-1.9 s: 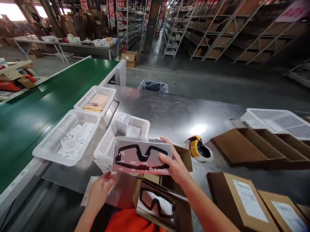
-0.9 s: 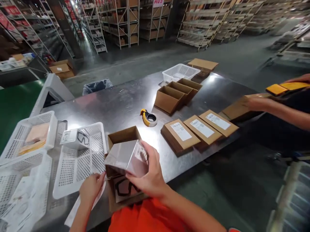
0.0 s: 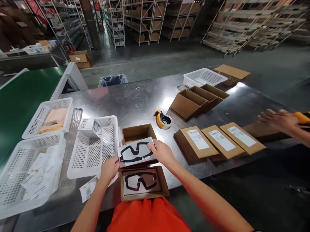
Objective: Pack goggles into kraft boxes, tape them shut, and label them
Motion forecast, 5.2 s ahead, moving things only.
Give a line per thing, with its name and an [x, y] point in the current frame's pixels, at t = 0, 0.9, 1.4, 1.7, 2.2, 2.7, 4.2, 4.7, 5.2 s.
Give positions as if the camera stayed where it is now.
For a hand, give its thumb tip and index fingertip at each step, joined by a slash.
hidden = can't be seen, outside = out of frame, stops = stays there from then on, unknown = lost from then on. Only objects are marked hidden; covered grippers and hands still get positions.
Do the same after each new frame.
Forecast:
grey goggles retail box: [137, 152] [134, 154] [135, 154] [134, 155] [138, 155] [137, 158] stops
grey goggles retail box: [90, 128] [90, 128] [90, 128] [90, 128] [90, 128] [90, 128] [118, 150] [117, 137] [135, 130]
strip of white shipping labels: [92, 187] [91, 187] [90, 187] [91, 186] [93, 184] [94, 183] [112, 190] [88, 173] [19, 183]
left hand: [116, 162]/[118, 166] [114, 162]/[116, 165] [115, 161]/[116, 166] [116, 161]/[117, 165] [118, 161]/[119, 164] [120, 162]/[121, 165] [89, 157]/[99, 157] [98, 135]/[100, 137] [63, 170]/[56, 170]
right hand: [149, 144]/[151, 146] [151, 145]/[150, 145] [139, 161]/[128, 156] [136, 165]/[121, 152] [138, 165]/[124, 152] [140, 162]/[132, 161] [139, 155]/[137, 130] [130, 147]/[118, 126] [145, 135]/[133, 125]

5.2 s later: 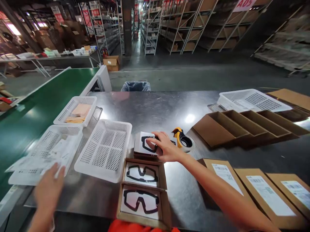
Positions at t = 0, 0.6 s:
grey goggles retail box: [148, 144] [151, 150]
strip of white shipping labels: [41, 164] [105, 156]
left hand: [74, 164]/[69, 161] [133, 149]/[132, 152]
right hand: [159, 154]/[148, 140] [157, 160]/[147, 146]

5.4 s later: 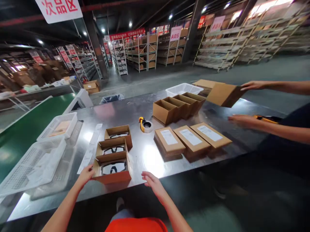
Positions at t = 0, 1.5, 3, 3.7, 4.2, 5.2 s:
small kraft box: [113, 170] [105, 173] [112, 171] [96, 167] [93, 169] [103, 175]
yellow tape dispenser: [145, 125] [145, 125] [107, 174] [114, 172] [111, 172] [109, 174]
left hand: [96, 171]/[97, 168] [98, 172]/[94, 165] [103, 186]/[105, 170] [90, 161]/[93, 168] [75, 173]/[77, 179] [99, 192]/[92, 173]
right hand: [146, 176]/[142, 173] [115, 166]/[118, 161] [116, 154]/[119, 165] [110, 157]/[118, 164] [103, 159]/[111, 165] [103, 160]/[110, 166]

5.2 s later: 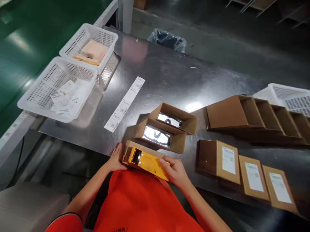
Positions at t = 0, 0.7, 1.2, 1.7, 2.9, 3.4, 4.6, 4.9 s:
grey goggles retail box: [157, 135] [157, 135] [157, 135] [157, 135] [134, 153] hidden hidden hidden
small kraft box: [138, 155] [149, 160] [163, 176] [192, 161] [190, 158] stops
small kraft box: [161, 136] [161, 136] [161, 136] [161, 136] [136, 156] [140, 154] [136, 149] [136, 150]
yellow tape dispenser: [149, 163] [189, 174] [201, 185] outside [172, 150] [172, 155] [150, 164] [150, 160]
left hand: [129, 167]/[124, 141] [136, 165]/[143, 145] [172, 192]/[181, 167] [182, 170]/[191, 173] [127, 146]/[124, 126] [128, 153]/[130, 145] [126, 147]/[120, 136] unknown
right hand: [160, 159]/[165, 170] [183, 173]/[189, 180] [191, 173]/[192, 174] outside [148, 155]/[160, 154] [159, 164]/[163, 161] [163, 165]/[157, 169] [163, 160]/[157, 166]

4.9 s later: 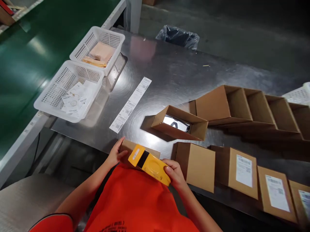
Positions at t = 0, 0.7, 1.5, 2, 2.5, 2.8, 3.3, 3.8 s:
small kraft box: [139, 152] [138, 154] [135, 151] [133, 153] [139, 157] [139, 156] [147, 157] [162, 165]
yellow tape dispenser: [150, 165] [146, 165] [136, 162] [136, 162] [174, 173] [169, 171] [161, 168] [177, 158]
right hand: [165, 166]/[159, 171] [157, 164]/[156, 171] [142, 157]/[151, 167] [143, 157]/[149, 168] [175, 170]/[183, 179] [174, 169]/[182, 177] [167, 166]/[168, 171] [179, 161]/[180, 168]

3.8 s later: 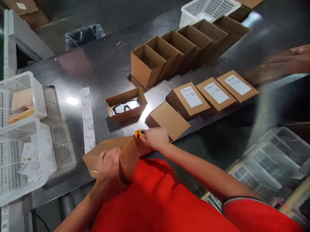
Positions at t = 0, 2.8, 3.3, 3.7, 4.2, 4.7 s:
small kraft box: [112, 159] [177, 116] stops
small kraft box: [126, 105] [112, 163] [112, 164] [99, 163] [94, 169] [110, 160]
yellow tape dispenser: [140, 135] [130, 135] [102, 163] [115, 162] [109, 168] [106, 169]
left hand: [125, 171]/[123, 151] [97, 169]/[89, 163] [100, 162]/[96, 153] [86, 163]/[95, 164] [79, 172]/[83, 175] [101, 161]/[104, 163]
right hand: [141, 136]/[149, 138] [123, 151]/[128, 142] [109, 164]/[115, 165] [118, 163]/[127, 162] [106, 166]/[116, 167] [102, 167]/[114, 168]

